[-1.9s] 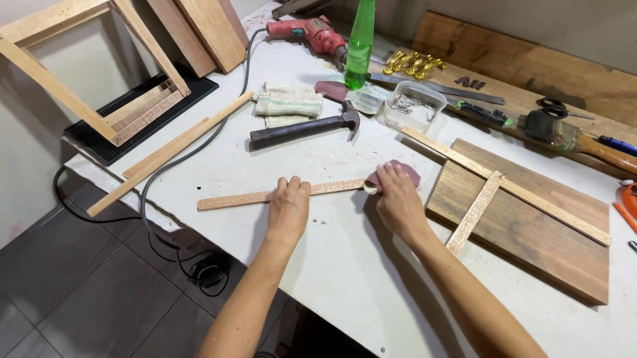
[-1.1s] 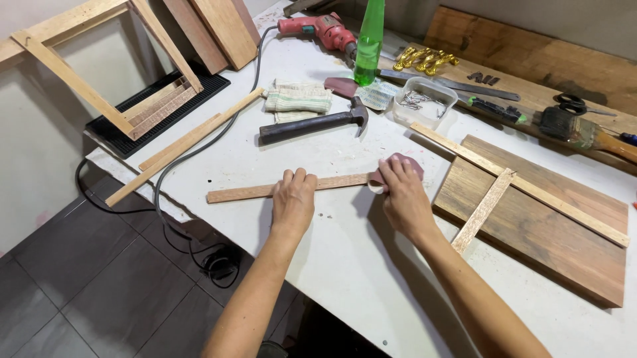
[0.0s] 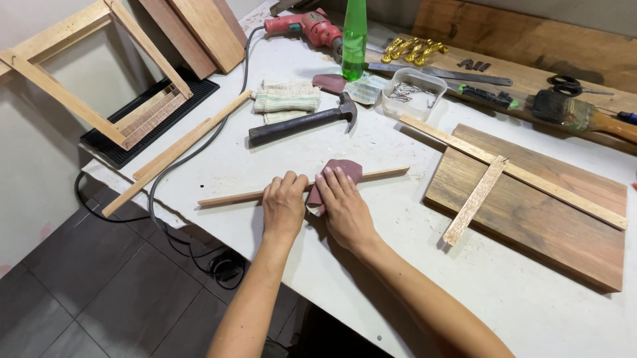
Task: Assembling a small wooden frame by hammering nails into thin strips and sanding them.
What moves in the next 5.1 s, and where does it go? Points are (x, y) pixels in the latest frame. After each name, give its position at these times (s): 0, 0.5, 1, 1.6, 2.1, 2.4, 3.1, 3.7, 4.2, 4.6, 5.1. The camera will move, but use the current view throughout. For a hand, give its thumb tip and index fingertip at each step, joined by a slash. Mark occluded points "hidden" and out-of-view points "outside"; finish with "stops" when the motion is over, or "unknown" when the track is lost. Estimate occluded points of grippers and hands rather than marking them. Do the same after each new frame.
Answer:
maroon sandpaper piece: (336, 179) (395, 171) (390, 174) (337, 183) (398, 174) (353, 174) (296, 183) (291, 186) (211, 201) (250, 187) (219, 197)
left hand: (296, 187)/(303, 186) (294, 189)/(302, 190) (291, 189)/(300, 192) (306, 194)/(309, 192) (299, 197)/(307, 197) (307, 187)/(303, 180) (306, 197)/(295, 185) (294, 201)/(291, 183) (218, 215)/(218, 202) (262, 203)/(254, 188) (225, 208)/(227, 202)
right hand: (326, 204)/(320, 173) (386, 187)/(381, 159) (389, 194)/(371, 163) (330, 205)/(320, 178) (387, 190)/(378, 168) (349, 194)/(338, 166) (311, 209)/(318, 178) (310, 209)/(304, 182) (310, 203)/(301, 183) (306, 191)/(302, 177) (299, 193)/(287, 184)

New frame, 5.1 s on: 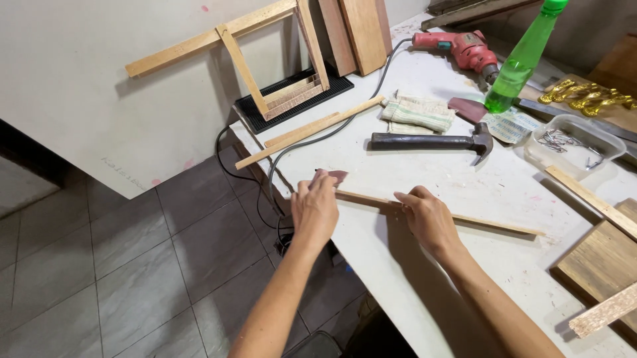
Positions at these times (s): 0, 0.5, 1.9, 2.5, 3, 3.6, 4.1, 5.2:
long thin wooden strip: (422, 210) (422, 200) (408, 194) stops
maroon sandpaper piece: (328, 180) (311, 174) (369, 184) (375, 187) (312, 182) (312, 183) (364, 189) (321, 181)
left hand: (332, 192)/(333, 186) (315, 189)/(316, 171) (368, 200)/(370, 190) (375, 204)/(378, 194) (315, 194)/(315, 187) (315, 198)/(316, 189) (364, 206)/(364, 196) (323, 190)/(321, 185)
right hand: (407, 204)/(398, 191) (405, 201)/(390, 186) (398, 203)/(390, 189) (397, 213)/(393, 190) (396, 214)/(391, 189) (395, 216)/(390, 188) stops

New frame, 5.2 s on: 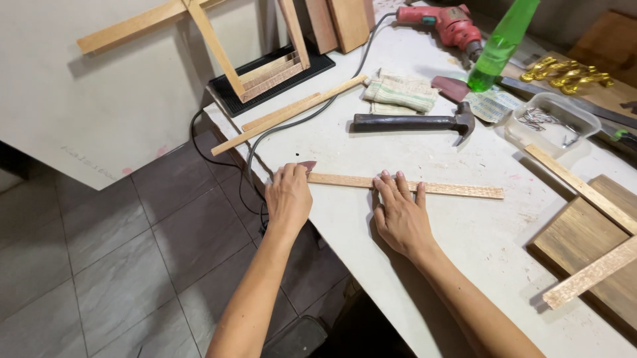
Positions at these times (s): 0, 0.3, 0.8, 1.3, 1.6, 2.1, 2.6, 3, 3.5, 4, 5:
long thin wooden strip: (392, 185) (390, 184) (392, 183) (389, 186) (383, 188) (389, 189) (386, 186) (386, 185) (380, 188) (352, 182) (301, 100)
maroon sandpaper piece: (303, 169) (369, 177) (403, 193) (471, 199) (421, 196) (483, 202) (441, 196) (485, 193) (445, 170) (403, 161) (326, 58)
left hand: (305, 178)/(303, 173) (360, 162)/(365, 160) (379, 183)/(387, 167) (383, 190)/(391, 183) (392, 193)/(400, 184) (390, 190)/(396, 186) (387, 191)/(397, 189) (382, 190)/(391, 188) (383, 190)/(397, 186) (352, 187)/(367, 180) (293, 102)/(303, 91)
right hand: (381, 207)/(380, 178) (366, 221)/(394, 164) (384, 213)/(394, 178) (455, 207)/(470, 185) (408, 213)/(411, 181) (470, 213)/(478, 185) (432, 212)/(438, 181) (480, 214)/(485, 185) (451, 196)/(431, 170) (400, 188)/(396, 178) (332, 89)/(326, 81)

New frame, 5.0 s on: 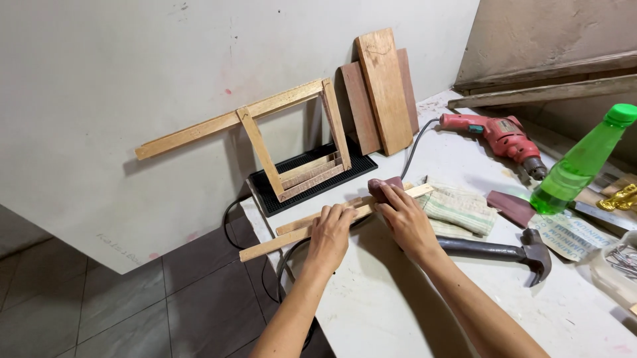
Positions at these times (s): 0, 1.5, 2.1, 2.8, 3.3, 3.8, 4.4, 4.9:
maroon sandpaper piece: (384, 188) (471, 205) (508, 199) (525, 210) stops
short thin wooden strip: (304, 223) (304, 223) (304, 223) (304, 223) (304, 223) (319, 220) (337, 213) (439, 270)
left hand: (342, 223)/(353, 212) (470, 217)/(480, 199) (511, 201)/(518, 189) (437, 217)/(439, 205) (316, 218)/(319, 210) (299, 223)/(303, 221) (320, 217)/(329, 210) (418, 274)/(436, 264)
right hand: (385, 214)/(379, 205) (489, 236)/(490, 209) (529, 218)/(527, 194) (448, 221)/(444, 205) (338, 220)/(331, 211) (333, 215)/(326, 218) (360, 211)/(343, 203) (466, 278)/(451, 265)

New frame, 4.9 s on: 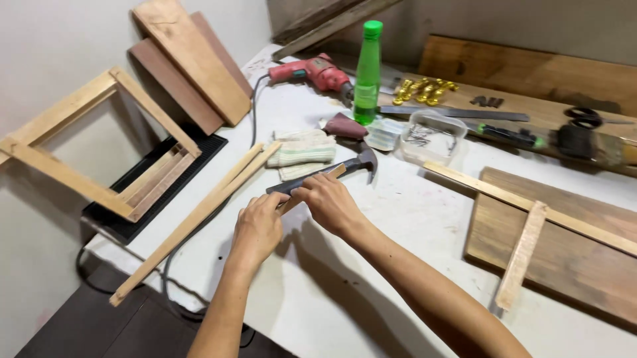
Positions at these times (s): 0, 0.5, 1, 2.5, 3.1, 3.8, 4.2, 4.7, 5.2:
short thin wooden strip: (291, 202) (406, 219) (533, 241) outside outside outside outside hidden hidden
left hand: (273, 214)/(284, 199) (397, 223)/(408, 213) (530, 255)/(539, 243) outside outside (554, 220)/(555, 205) (441, 133)/(452, 126) (419, 118)/(424, 117) (419, 121)/(422, 124)
right hand: (310, 197)/(295, 193) (435, 222)/(421, 211) (565, 260)/(553, 237) outside outside (561, 237)/(558, 200) (473, 146)/(459, 125) (447, 126)/(436, 118) (452, 129)/(432, 125)

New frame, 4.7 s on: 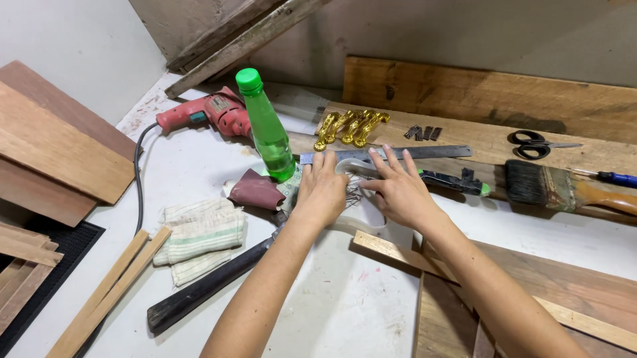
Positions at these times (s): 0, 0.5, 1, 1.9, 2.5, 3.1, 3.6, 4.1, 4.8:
small metal nail: hidden hidden hidden hidden hidden hidden hidden (333, 193) (333, 226)
left hand: (337, 190)/(345, 185) (337, 194)/(343, 196) (334, 193)/(336, 192) (333, 184)/(334, 182) (332, 178)/(335, 175) (340, 181)/(342, 174) (346, 167)/(343, 165) (327, 182)/(322, 176) (331, 225)/(331, 221)
right hand: (374, 197)/(359, 186) (380, 201)/(355, 195) (368, 200)/(356, 192) (374, 197)/(363, 190) (377, 190)/(369, 185) (384, 193)/(374, 189) (382, 194)/(373, 186) (347, 209)/(338, 201) (339, 240)/(339, 222)

